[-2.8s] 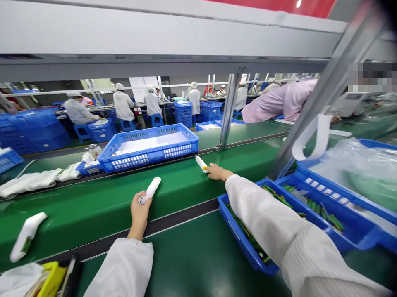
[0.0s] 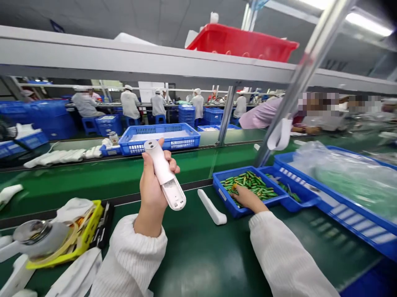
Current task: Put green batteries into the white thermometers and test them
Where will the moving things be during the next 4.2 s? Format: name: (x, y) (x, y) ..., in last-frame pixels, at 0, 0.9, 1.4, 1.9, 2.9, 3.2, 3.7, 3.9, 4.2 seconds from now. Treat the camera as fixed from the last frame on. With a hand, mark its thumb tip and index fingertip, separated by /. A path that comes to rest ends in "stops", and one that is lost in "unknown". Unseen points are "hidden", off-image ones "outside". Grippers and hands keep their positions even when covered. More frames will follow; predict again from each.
white thermometer: (164, 174) (169, 174) (166, 172) (166, 169) (178, 180) (178, 181) (170, 175) (175, 169) (183, 164)
green battery: hidden hidden hidden hidden (183, 193) (188, 193) (192, 185) hidden hidden
green battery: hidden hidden hidden hidden (193, 207) (197, 188) (191, 186) hidden hidden
left hand: (144, 147)/(164, 140) (140, 144)/(162, 139) (137, 146)/(159, 140) (134, 145)/(155, 134) (165, 148)/(178, 151) (167, 155)/(181, 158) (157, 153)/(175, 153) (162, 151)/(176, 147) (185, 157)/(185, 143)
right hand: (231, 194)/(233, 193) (235, 185)/(239, 188) (238, 184)/(239, 184) unknown

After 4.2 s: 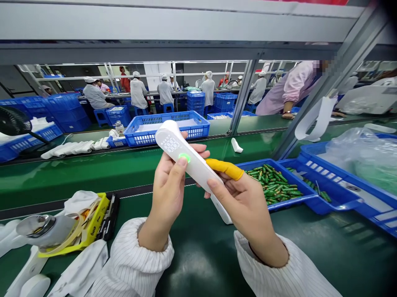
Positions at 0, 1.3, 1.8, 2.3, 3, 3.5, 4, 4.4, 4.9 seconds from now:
white thermometer: (188, 158) (164, 167) stops
white thermometer: (236, 145) (236, 145) (236, 145) (236, 145) (234, 154) (228, 157) (214, 162) (181, 176) (175, 177)
green battery: hidden hidden hidden hidden (241, 168) (253, 156) (242, 163) (190, 206) (191, 192)
green battery: hidden hidden hidden hidden hidden hidden (241, 170) (232, 186) (219, 209)
right hand: (206, 177)/(202, 164) (235, 195)/(239, 180) (234, 186)/(241, 184) (240, 177)/(239, 174) (246, 167)/(244, 166) (256, 150)/(257, 150) (247, 158)/(246, 167) (200, 207)/(188, 209) (198, 204)/(198, 200)

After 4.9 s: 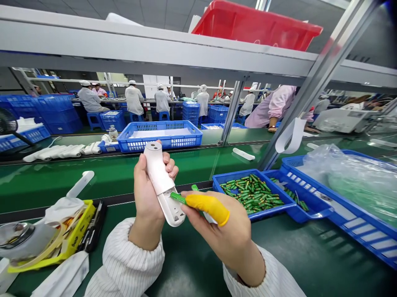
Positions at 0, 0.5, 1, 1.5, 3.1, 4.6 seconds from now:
white thermometer: (163, 183) (161, 182) (170, 185) (167, 169) (156, 168) (118, 178)
white thermometer: (244, 153) (244, 153) (244, 153) (244, 153) (244, 153) (194, 161)
green battery: (202, 214) (194, 210) (187, 206) (184, 178) hidden hidden
left hand: (143, 152)/(158, 149) (141, 150)/(158, 144) (152, 155)/(169, 161) (141, 145)/(158, 145) (160, 172)/(159, 165) (198, 165)/(195, 163)
right hand: (184, 209)/(184, 205) (175, 208)/(181, 206) (184, 195)/(188, 193) (185, 196)/(180, 177) (223, 194)/(223, 188) (228, 177)/(228, 177)

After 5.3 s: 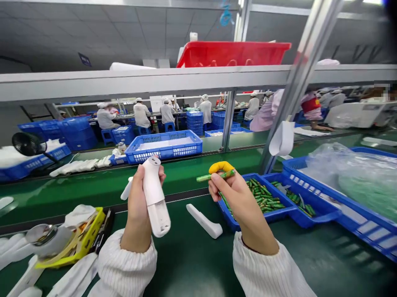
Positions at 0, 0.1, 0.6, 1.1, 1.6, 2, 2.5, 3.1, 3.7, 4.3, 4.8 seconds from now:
white thermometer: (156, 196) (148, 194) (143, 193) (149, 197) (150, 194) (146, 194) (165, 170) (160, 184) (172, 178) (159, 179) (114, 187)
green battery: (204, 177) (186, 193) (151, 211) (153, 218) (158, 212) (165, 209) hidden hidden hidden hidden hidden
green battery: (227, 174) (212, 184) (167, 228) (180, 198) (169, 214) (159, 211) hidden hidden hidden hidden hidden
left hand: (143, 161)/(155, 159) (140, 164)/(153, 160) (120, 160)/(133, 160) (127, 165)/(136, 166) (129, 164)/(140, 162) (125, 170)/(140, 171) (157, 169)/(161, 152) (152, 190)/(167, 173) (165, 177)/(182, 165) (164, 180)/(162, 177) (197, 223)/(204, 211)
right hand: (210, 171)/(211, 175) (194, 182)/(195, 188) (146, 227)/(156, 232) (172, 199)/(178, 219) (170, 208)/(165, 200) (151, 226)/(152, 199) (185, 188)/(186, 173) (173, 194)/(171, 200) (179, 186)/(180, 198) (227, 202)/(227, 197) (222, 200)/(224, 198)

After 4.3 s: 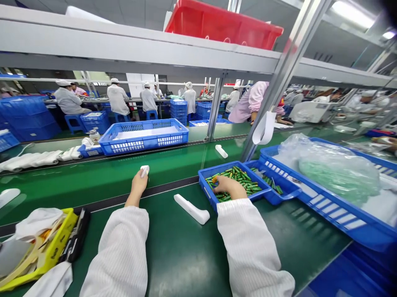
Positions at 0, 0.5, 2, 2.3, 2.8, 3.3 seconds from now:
white thermometer: (192, 210) (196, 211) (146, 172) (140, 174) (126, 174) (120, 176)
white thermometer: (145, 171) (83, 186) stops
green battery: hidden hidden (206, 166) (177, 186) (151, 193) (154, 195)
green battery: hidden hidden hidden (191, 188) (181, 194) (172, 200)
left hand: (149, 171)/(146, 169) (186, 213)/(193, 200) (140, 151)/(155, 154) (131, 149)/(149, 154) (114, 151)/(137, 162) (120, 151)/(147, 170)
right hand: (213, 189)/(214, 185) (209, 188)/(211, 186) (206, 171)/(207, 169) (181, 178)/(184, 175) (163, 204)/(155, 207) (153, 200)/(161, 196)

